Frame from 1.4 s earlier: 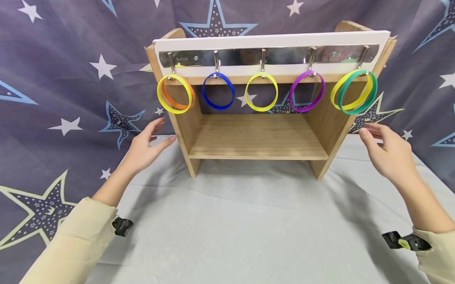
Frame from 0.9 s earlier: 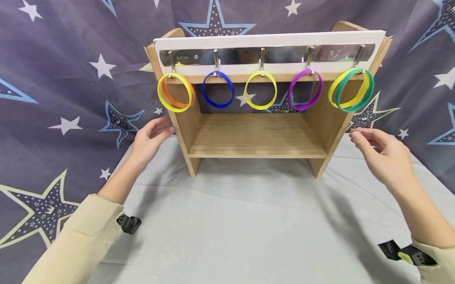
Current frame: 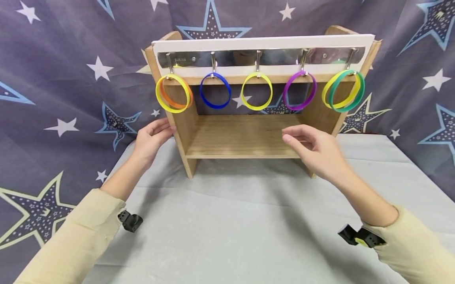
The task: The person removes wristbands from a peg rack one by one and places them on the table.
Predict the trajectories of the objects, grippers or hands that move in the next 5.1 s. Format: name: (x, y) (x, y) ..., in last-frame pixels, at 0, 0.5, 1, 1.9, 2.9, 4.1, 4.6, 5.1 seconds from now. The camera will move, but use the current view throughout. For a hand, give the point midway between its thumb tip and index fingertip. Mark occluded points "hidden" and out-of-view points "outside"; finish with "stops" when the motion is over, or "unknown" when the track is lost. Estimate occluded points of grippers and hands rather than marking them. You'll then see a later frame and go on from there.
yellow wristband: (173, 94) (173, 94) (173, 94) (173, 94) (172, 94) (170, 94) (173, 94) (172, 110)
right hand: (278, 135) (252, 126) (223, 116) (194, 105) (181, 98) (180, 93) (183, 99) (186, 101)

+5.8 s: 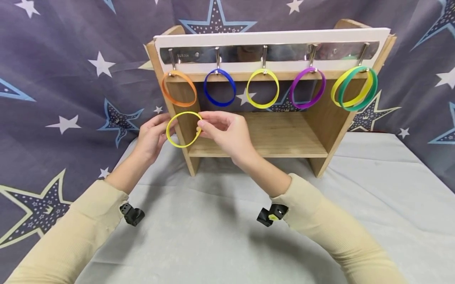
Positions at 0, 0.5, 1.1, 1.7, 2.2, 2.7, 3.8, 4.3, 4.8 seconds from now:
yellow wristband: (185, 129) (189, 143) (192, 156) (189, 178) (189, 193) (189, 197) stops
right hand: (194, 120) (198, 135) (199, 148) (194, 169) (194, 186) (193, 191) (188, 172) (189, 139) (191, 110)

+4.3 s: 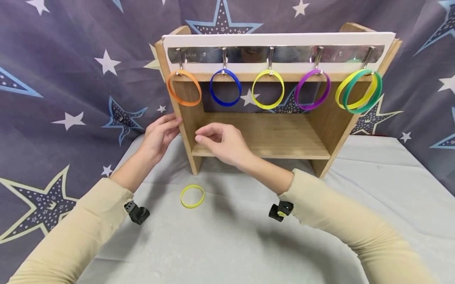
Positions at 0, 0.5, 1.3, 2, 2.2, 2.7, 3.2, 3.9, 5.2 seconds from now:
right hand: (193, 137) (196, 109) (196, 94) (190, 93) (190, 93) (188, 95) (184, 95) (185, 91) (194, 105)

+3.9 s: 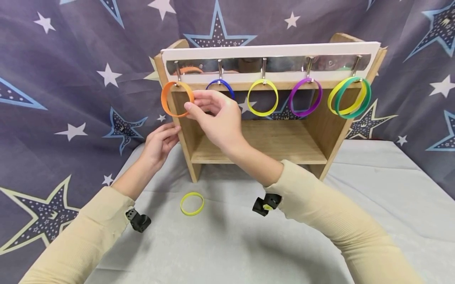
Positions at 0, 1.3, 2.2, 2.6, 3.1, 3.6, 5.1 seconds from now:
orange wristband: (178, 99) (186, 102) (180, 124) (187, 138) (197, 154) (203, 176) (215, 203)
right hand: (183, 101) (192, 114) (189, 121) (194, 134) (202, 148) (206, 169) (217, 193)

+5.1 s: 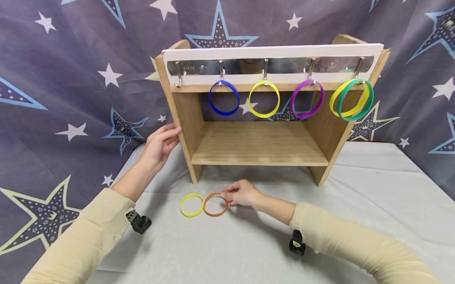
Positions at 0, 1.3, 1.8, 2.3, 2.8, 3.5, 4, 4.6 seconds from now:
right hand: (217, 194) (220, 165) (227, 143) (230, 127) (233, 106) (230, 101) (226, 99) (223, 99)

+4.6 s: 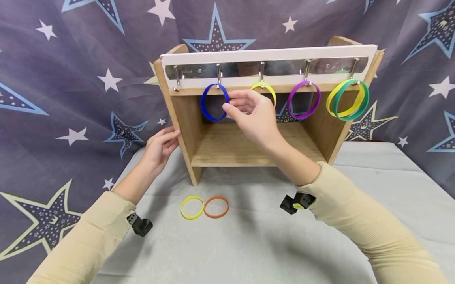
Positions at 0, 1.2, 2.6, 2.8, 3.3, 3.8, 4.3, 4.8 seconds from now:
blue wristband: (215, 103) (213, 99) (232, 135) (233, 144) (237, 163) (238, 183) (241, 201) (241, 206)
right hand: (221, 102) (219, 101) (238, 133) (240, 142) (242, 160) (241, 179) (244, 196) (244, 198)

